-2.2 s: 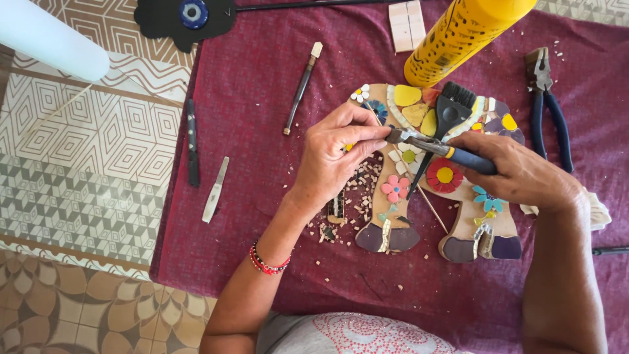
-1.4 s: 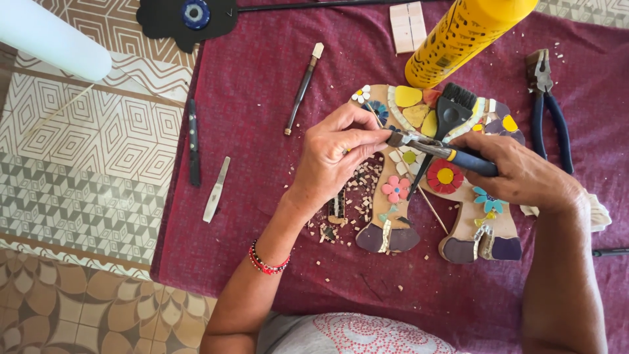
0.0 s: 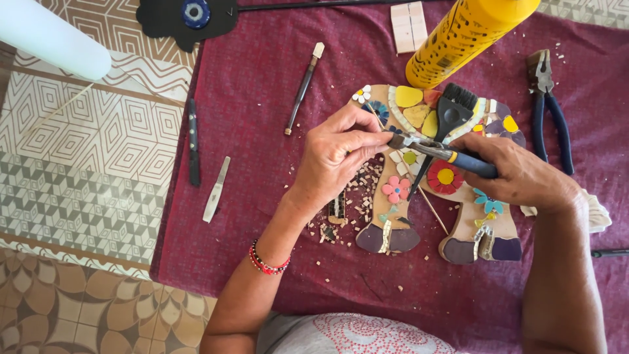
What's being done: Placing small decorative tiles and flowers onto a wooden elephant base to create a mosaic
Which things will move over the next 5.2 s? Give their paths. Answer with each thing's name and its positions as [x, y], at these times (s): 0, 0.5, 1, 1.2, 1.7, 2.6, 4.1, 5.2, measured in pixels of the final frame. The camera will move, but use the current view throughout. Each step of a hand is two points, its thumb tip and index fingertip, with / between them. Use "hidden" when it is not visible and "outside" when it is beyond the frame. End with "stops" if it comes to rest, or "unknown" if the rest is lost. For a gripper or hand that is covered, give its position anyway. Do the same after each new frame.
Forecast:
blue-handled tile nippers: [447, 155] [452, 154] [450, 136] [442, 144] [438, 151] [458, 139] stops
thin wooden skewer: [418, 187] [418, 187] [418, 187] [418, 187] [418, 187] [390, 155] [390, 180] [390, 180]
tiny trimmed tile piece: [390, 141] [393, 143] [398, 147] [398, 148] [392, 152] [378, 118] [368, 123] [368, 121]
left hand: [387, 142]/[393, 135] [392, 148]/[393, 140] [394, 149]/[403, 142] [390, 151]/[400, 144] [387, 155]/[391, 147] [343, 115]/[357, 97] [335, 134]/[332, 88] [346, 144]/[333, 89]
right hand: [458, 173]/[456, 162] [458, 172]/[455, 165] [471, 173]/[473, 138] [459, 181]/[475, 141] [446, 186]/[483, 115] [379, 120]/[380, 117] [367, 120]/[371, 121] [371, 120]/[369, 117]

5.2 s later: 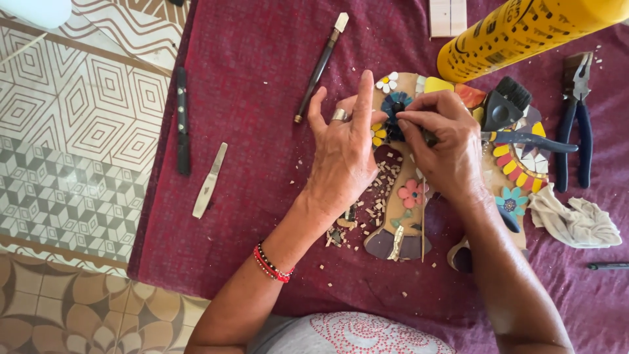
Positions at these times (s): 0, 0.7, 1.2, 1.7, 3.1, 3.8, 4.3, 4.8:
right hand: [400, 118]/[398, 114] [394, 130]/[389, 122] [402, 130]/[392, 122] [398, 135]/[391, 125] [398, 134]/[391, 121] [405, 133]/[397, 121] [402, 128]/[393, 122] [411, 129]/[398, 115]

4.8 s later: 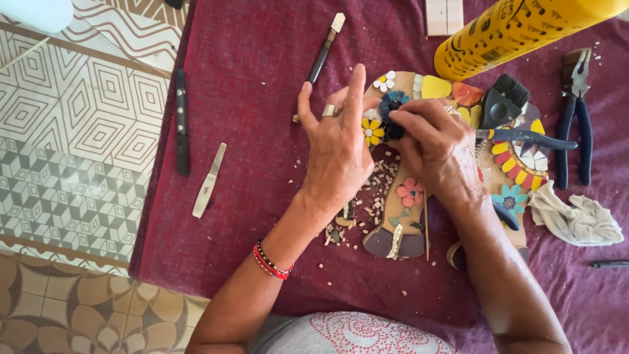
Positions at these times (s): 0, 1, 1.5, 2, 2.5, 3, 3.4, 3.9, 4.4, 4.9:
left hand: [357, 131]/[359, 71] [350, 131]/[355, 75] [346, 136]/[354, 75] [358, 145]/[383, 88] [380, 136]/[387, 88] [361, 132]/[392, 96] [362, 132]/[393, 97] [380, 130]/[389, 96] [378, 126]/[386, 93] [360, 115]/[363, 82]
right hand: [408, 128]/[394, 113] [397, 128]/[389, 117] [390, 129]/[389, 119] [410, 143]/[401, 144] [381, 160]/[378, 159] [381, 170]/[379, 168] [392, 167]/[389, 170] [383, 172]/[377, 175] [378, 177]/[377, 178] [384, 184]/[372, 181]

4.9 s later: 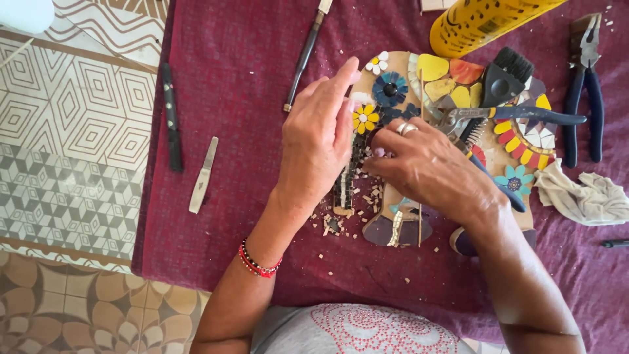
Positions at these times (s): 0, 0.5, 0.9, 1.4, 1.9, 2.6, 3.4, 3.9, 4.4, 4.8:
tiny tile chip: hidden hidden [369, 160] [386, 129] [383, 124] [383, 91] [371, 100] stops
left hand: [351, 99]/[352, 64] [359, 104]/[359, 69] [359, 104]/[363, 69] [383, 132]/[371, 71] [379, 126]/[365, 69] [348, 110]/[349, 59] [350, 113]/[357, 64] [347, 117]/[358, 63] [352, 121]/[360, 65] [350, 117]/[354, 63]
right hand: [382, 170]/[369, 168] [381, 164]/[376, 167] [377, 158]/[379, 162] [391, 130]/[392, 123] [398, 130]/[390, 121] [386, 88]/[386, 93] [387, 95]/[374, 98] [386, 97]/[369, 98] [382, 120]/[381, 105] [380, 108]/[379, 101]

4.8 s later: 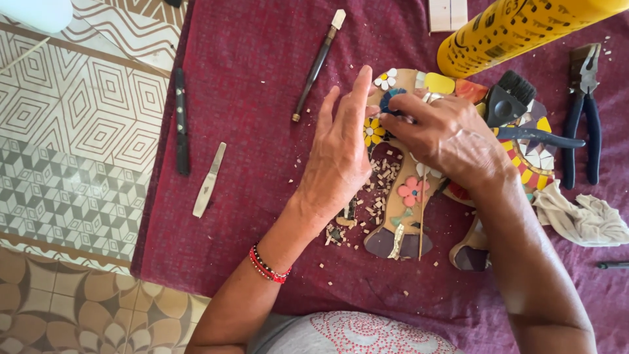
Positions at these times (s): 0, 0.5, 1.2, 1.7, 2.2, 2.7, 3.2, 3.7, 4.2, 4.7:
tiny tile chip: hidden hidden hidden hidden hidden hidden [384, 157] [378, 122] stops
left hand: [357, 130]/[366, 80] [344, 125]/[358, 74] [344, 129]/[357, 71] [353, 122]/[357, 66] [378, 123]/[380, 82] [367, 123]/[378, 83] [356, 117]/[357, 71] [374, 122]/[365, 74] stops
right hand: [387, 123]/[387, 116] [392, 115]/[386, 120] [390, 115]/[386, 118] [397, 123]/[389, 121] [386, 169]/[385, 166] [370, 180]/[386, 173] [383, 163]/[384, 162] [382, 127]/[381, 120] [387, 121]/[383, 113] [385, 120]/[381, 115]

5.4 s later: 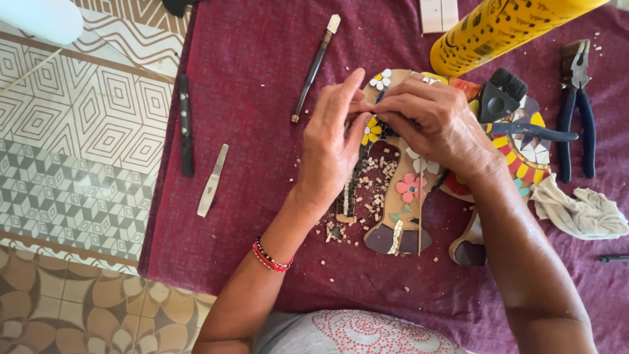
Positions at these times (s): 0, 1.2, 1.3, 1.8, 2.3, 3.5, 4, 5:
tiny tile chip: [374, 111] [373, 112] [373, 112] [373, 112] [383, 102] [373, 116] stops
left hand: [369, 112]/[362, 75] [338, 112]/[361, 60] [343, 112]/[363, 60] [343, 117]/[364, 60] [344, 118]/[368, 60] [331, 111]/[349, 49] [328, 114]/[344, 47] [340, 113]/[369, 61]
right hand: [376, 115]/[375, 108] [374, 109]/[379, 108] [374, 109]/[378, 107] [376, 110]/[376, 111] [392, 100]/[386, 100] [391, 114]/[373, 115] [379, 116]/[374, 119] [390, 106]/[366, 112]

